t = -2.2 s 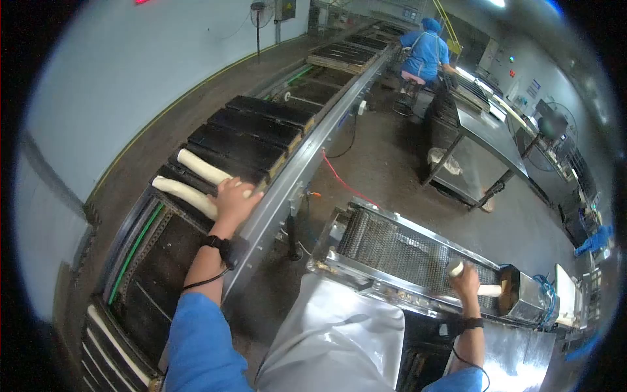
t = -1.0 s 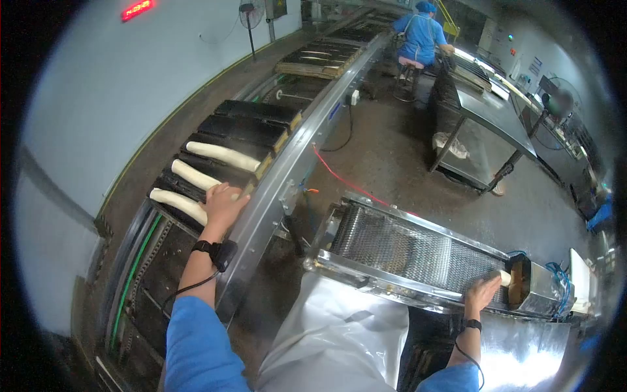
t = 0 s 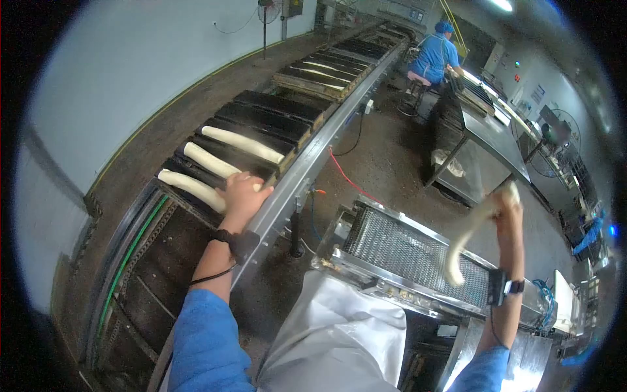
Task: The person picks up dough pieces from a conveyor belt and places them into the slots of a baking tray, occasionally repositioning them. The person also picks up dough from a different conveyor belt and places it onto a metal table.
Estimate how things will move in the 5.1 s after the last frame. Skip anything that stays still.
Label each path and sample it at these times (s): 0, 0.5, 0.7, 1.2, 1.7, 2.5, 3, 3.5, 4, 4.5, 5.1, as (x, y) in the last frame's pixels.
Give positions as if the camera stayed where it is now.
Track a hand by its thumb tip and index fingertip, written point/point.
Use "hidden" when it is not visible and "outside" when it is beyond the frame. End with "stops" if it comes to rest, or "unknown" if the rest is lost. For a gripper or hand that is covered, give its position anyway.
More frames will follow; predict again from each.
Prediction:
long white dough log: (470, 225) (263, 138) (263, 138) (263, 138) (263, 138) (188, 239) (169, 320) stops
long white dough log: hidden hidden hidden (498, 290) (489, 289) (444, 212) (196, 198) (172, 229) (177, 269) stops
black slotted baking tray: (242, 149) (231, 159) (248, 159) (293, 159) (254, 200) (160, 339) stops
left hand: (271, 191)/(262, 185) (261, 200)/(252, 194) (260, 202)/(252, 195) (254, 207)/(247, 199) (232, 242)/(224, 231) (227, 235)/(218, 218) (207, 223)/(201, 217) (203, 246)/(215, 224) (416, 316)/(420, 297) (445, 362)/(465, 343) (419, 377)/(444, 361)
right hand: (503, 196)/(495, 193) (445, 198)/(455, 178) (454, 268)/(469, 260) (484, 300)/(497, 295) (484, 293)/(487, 282) (536, 227)/(510, 181) (408, 294)/(404, 242) (423, 302)/(422, 281) (425, 324)/(426, 307) (442, 313)/(439, 302) (446, 269)/(453, 253)

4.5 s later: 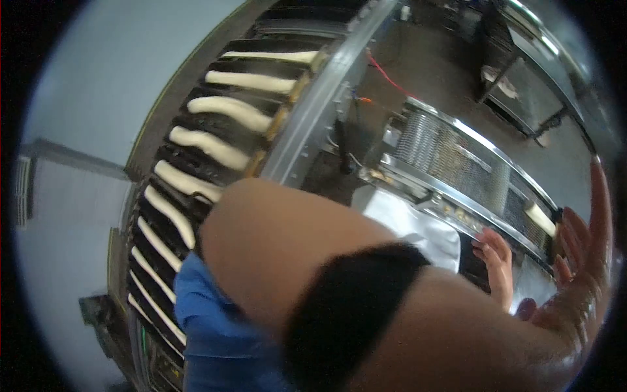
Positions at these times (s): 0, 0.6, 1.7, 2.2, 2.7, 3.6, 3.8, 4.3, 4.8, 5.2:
long white dough log: (541, 220) (541, 220) (477, 195) (399, 35) (259, 83) stops
long white dough log: hidden hidden (510, 212) (510, 212) (510, 212) (434, 41) (294, 36) (277, 58) stops
long white dough log: hidden hidden hidden hidden hidden hidden hidden (544, 228) (535, 220) (528, 225)
black slotted baking tray: (309, 15) (309, 15) (273, 66) (268, 67) (271, 67) (268, 67) (270, 66) (277, 62) (284, 58) (278, 61)
left hand: (469, 311)/(497, 292) (434, 325)/(466, 310) (293, 120)/(250, 120) (287, 120)/(248, 124) stops
right hand: (486, 245)/(484, 230) (494, 193)/(502, 175) (442, 187)/(455, 173) (454, 3)/outside (456, 170)/(463, 139) (511, 14)/outside (450, 30)/(458, 2) (518, 218)/(533, 221) (522, 223)/(530, 207) (520, 226)/(525, 218)

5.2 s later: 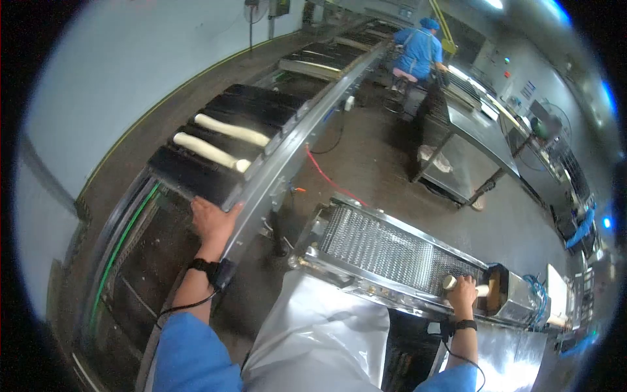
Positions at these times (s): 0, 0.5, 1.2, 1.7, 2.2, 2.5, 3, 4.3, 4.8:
long white dough log: (465, 286) (380, 170) (188, 178) stops
long white dough log: hidden hidden hidden (480, 281) (473, 289) (462, 239) (246, 116) (246, 116) (189, 177)
black slotted baking tray: (231, 135) (204, 145) (238, 138) (249, 137) (222, 140) (204, 143) (202, 148) (109, 320) (109, 320)
left hand: (238, 205)/(195, 197) (238, 205)/(195, 198) (236, 204)/(194, 198) (236, 203)/(192, 199) (233, 202)/(191, 201) (234, 204)/(192, 200) (229, 202)/(190, 201) (207, 190)/(179, 192) (220, 176)/(204, 172)
right hand: (457, 288)/(461, 281) (501, 159)/(457, 130) (459, 287)/(476, 288) (474, 290)/(484, 278) (466, 289)/(472, 283) (488, 207)/(485, 206) (443, 188)/(452, 158) (461, 299)/(476, 292) (459, 288)/(466, 275)

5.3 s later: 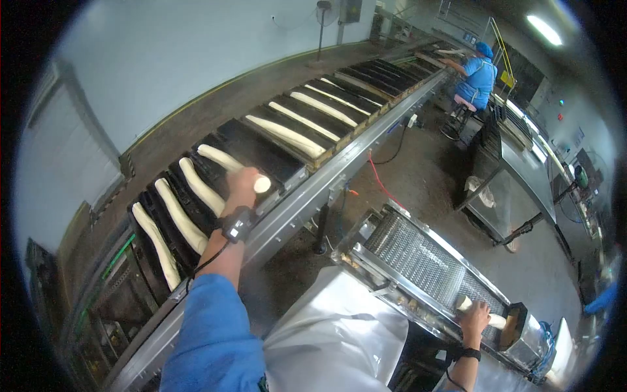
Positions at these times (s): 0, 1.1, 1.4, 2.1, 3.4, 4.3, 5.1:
long white dough log: (232, 166) (175, 215) (175, 215) (175, 215) hidden hidden hidden
long white dough log: (481, 314) (194, 202) (196, 201) (174, 223) (174, 223) hidden hidden
long white dough log: hidden hidden (499, 294) (499, 294) (469, 268) (316, 118) (271, 145)
long white dough log: hidden hidden hidden hidden hidden (489, 260) (483, 303)
black slotted baking tray: (382, 77) (382, 77) (382, 77) (382, 77) (330, 112) (311, 112) (317, 114)
left hand: (254, 168)/(254, 168) (202, 188)/(201, 187) (204, 209)/(207, 206) (295, 177)/(283, 156) (313, 167)/(284, 158) stops
right hand: (470, 311)/(480, 302) (403, 261)/(418, 222) (450, 274)/(456, 261) (474, 310)/(490, 306) (435, 267)/(439, 251) (418, 123)/(423, 109) (470, 296)/(472, 292)

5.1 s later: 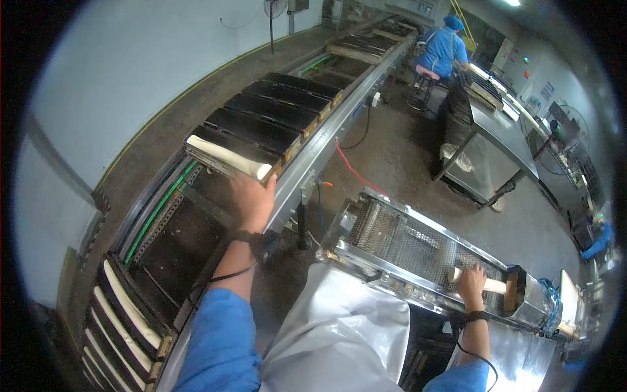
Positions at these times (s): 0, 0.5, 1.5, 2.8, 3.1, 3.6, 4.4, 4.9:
long white dough log: (479, 281) (371, 117) (249, 136) stops
long white dough log: hidden hidden (497, 283) (265, 118) stops
long white dough log: hidden hidden hidden hidden hidden (502, 287) (488, 286) (463, 156)
black slotted baking tray: (267, 120) (257, 121) (295, 118) (258, 119) (278, 119) (311, 114) (291, 113) (248, 109)
left hand: (271, 177)/(242, 175) (271, 177)/(236, 173) (274, 177)/(235, 173) (270, 176)/(233, 176) stops
right hand: (465, 277)/(467, 272) (477, 111)/(460, 92) (482, 291)/(494, 274) (469, 160)/(474, 141) (469, 267)/(485, 262) (488, 300)/(501, 296) (482, 286)/(485, 278) (524, 136)/(512, 125)

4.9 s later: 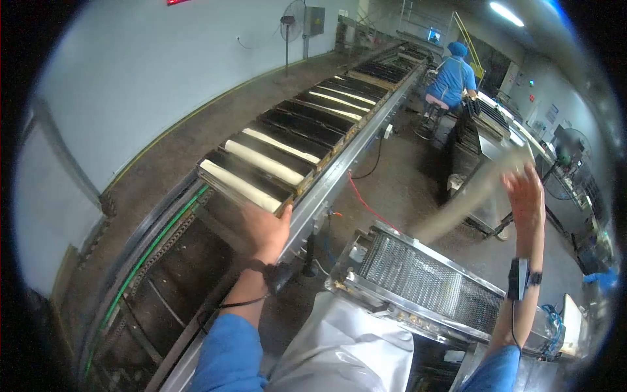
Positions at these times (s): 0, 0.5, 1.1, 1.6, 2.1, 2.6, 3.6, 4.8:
long white dough log: (472, 194) (307, 142) (307, 142) (307, 142) (307, 142) (307, 142) (168, 247) hidden
long white dough log: hidden hidden (510, 316) (503, 312) (493, 314) (483, 275) (199, 228) hidden
black slotted baking tray: (280, 146) (294, 155) (392, 192) (392, 192) (392, 192) (392, 192) (392, 192) hidden
left hand: (286, 207)/(247, 204) (286, 206)/(251, 206) (312, 239)/(313, 208) (315, 257)/(318, 230) (316, 250)/(313, 228) (315, 251)/(312, 230) (185, 234)/(175, 234) (304, 196)/(292, 179)
right hand: (529, 173)/(519, 162) (475, 273)/(490, 256) (490, 347)/(501, 347) (494, 327)/(507, 314) (482, 315)/(483, 308) (496, 271)/(500, 255) (471, 339)/(485, 329) (476, 359)/(495, 355)

